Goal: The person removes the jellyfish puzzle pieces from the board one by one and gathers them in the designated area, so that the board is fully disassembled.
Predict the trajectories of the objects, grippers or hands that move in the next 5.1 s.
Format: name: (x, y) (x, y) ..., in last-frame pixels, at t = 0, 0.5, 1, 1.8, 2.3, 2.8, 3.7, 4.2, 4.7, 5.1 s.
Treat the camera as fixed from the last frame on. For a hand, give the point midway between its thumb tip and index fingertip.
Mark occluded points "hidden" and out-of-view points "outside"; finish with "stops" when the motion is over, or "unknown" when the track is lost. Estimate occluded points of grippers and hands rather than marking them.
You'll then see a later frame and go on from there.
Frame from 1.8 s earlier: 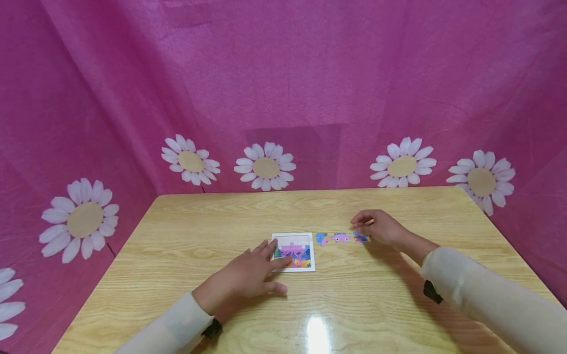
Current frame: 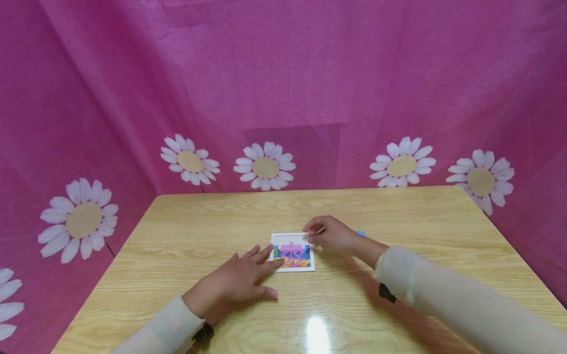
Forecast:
green and pink jigsaw piece: (280, 251) (280, 251) (280, 251) (280, 251) (280, 250) (280, 250) (281, 249) (284, 248) (295, 248) (306, 249)
right hand: (309, 234) (294, 240) (289, 245) (289, 249) (287, 246) (285, 245) (286, 244) (289, 243) (300, 242) (310, 242)

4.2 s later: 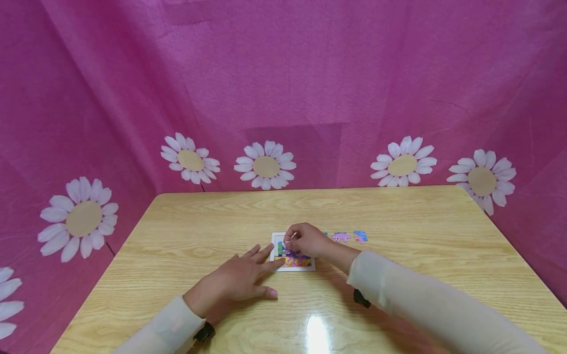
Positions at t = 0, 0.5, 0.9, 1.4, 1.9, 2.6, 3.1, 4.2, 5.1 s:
green and pink jigsaw piece: (284, 248) (296, 247) (306, 248) (319, 250) (323, 252) (324, 254) (324, 254) (324, 255) hidden
right hand: (289, 242) (300, 241) (310, 242) (323, 244) (327, 246) (328, 248) (329, 248) (319, 243) (302, 244)

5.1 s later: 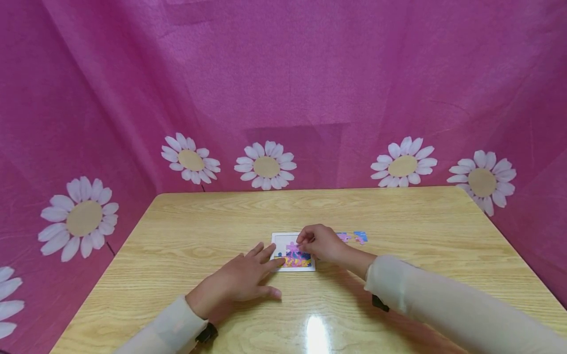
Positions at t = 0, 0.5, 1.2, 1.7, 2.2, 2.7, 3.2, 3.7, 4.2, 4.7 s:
pink jigsaw piece with tentacles: (292, 250) (292, 250) (291, 250) (291, 249) (291, 248) (291, 248) (293, 247) (300, 247) (313, 243) (326, 244)
right hand: (302, 244) (299, 246) (298, 248) (298, 247) (297, 244) (297, 244) (298, 241) (306, 240) (317, 238) (327, 237)

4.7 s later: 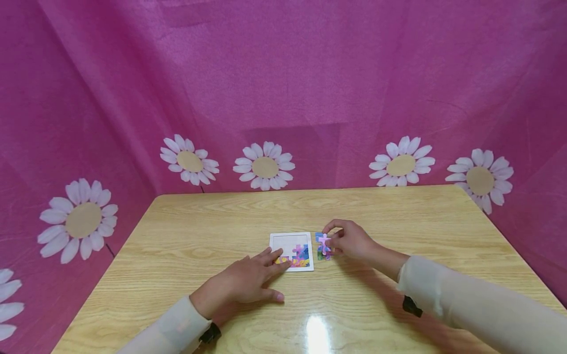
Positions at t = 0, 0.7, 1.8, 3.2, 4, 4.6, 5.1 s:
pink jigsaw piece with tentacles: (325, 244) (338, 247) (343, 253) stops
right hand: (326, 237) (340, 241) (343, 245) (336, 240) (321, 240) (309, 245) (308, 248)

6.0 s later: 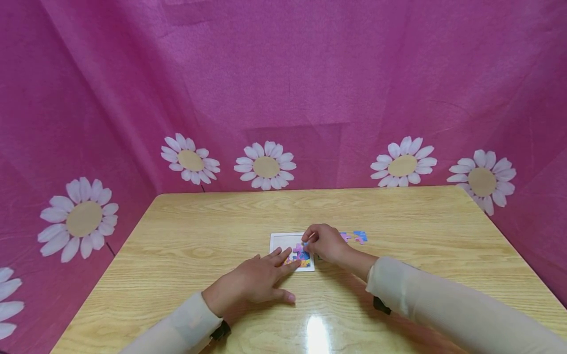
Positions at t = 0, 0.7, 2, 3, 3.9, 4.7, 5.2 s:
pink and dark blue jigsaw piece: (301, 249) (301, 249) (318, 249) (351, 251) (365, 254) stops
right hand: (307, 243) (306, 243) (321, 240) (351, 244) (365, 247) stops

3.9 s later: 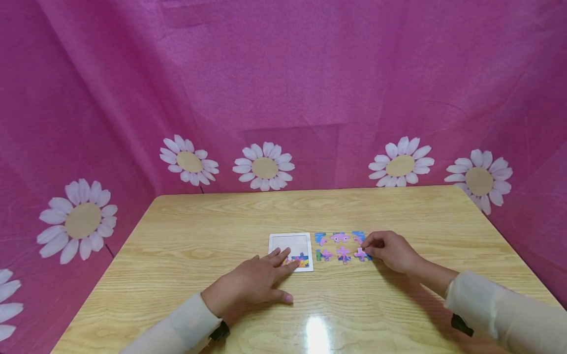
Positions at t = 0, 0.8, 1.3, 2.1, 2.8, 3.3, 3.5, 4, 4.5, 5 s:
right hand: (364, 247) (365, 247) (364, 246) (363, 244) (352, 238) (336, 237) (330, 238) (314, 242) (298, 249) (287, 255)

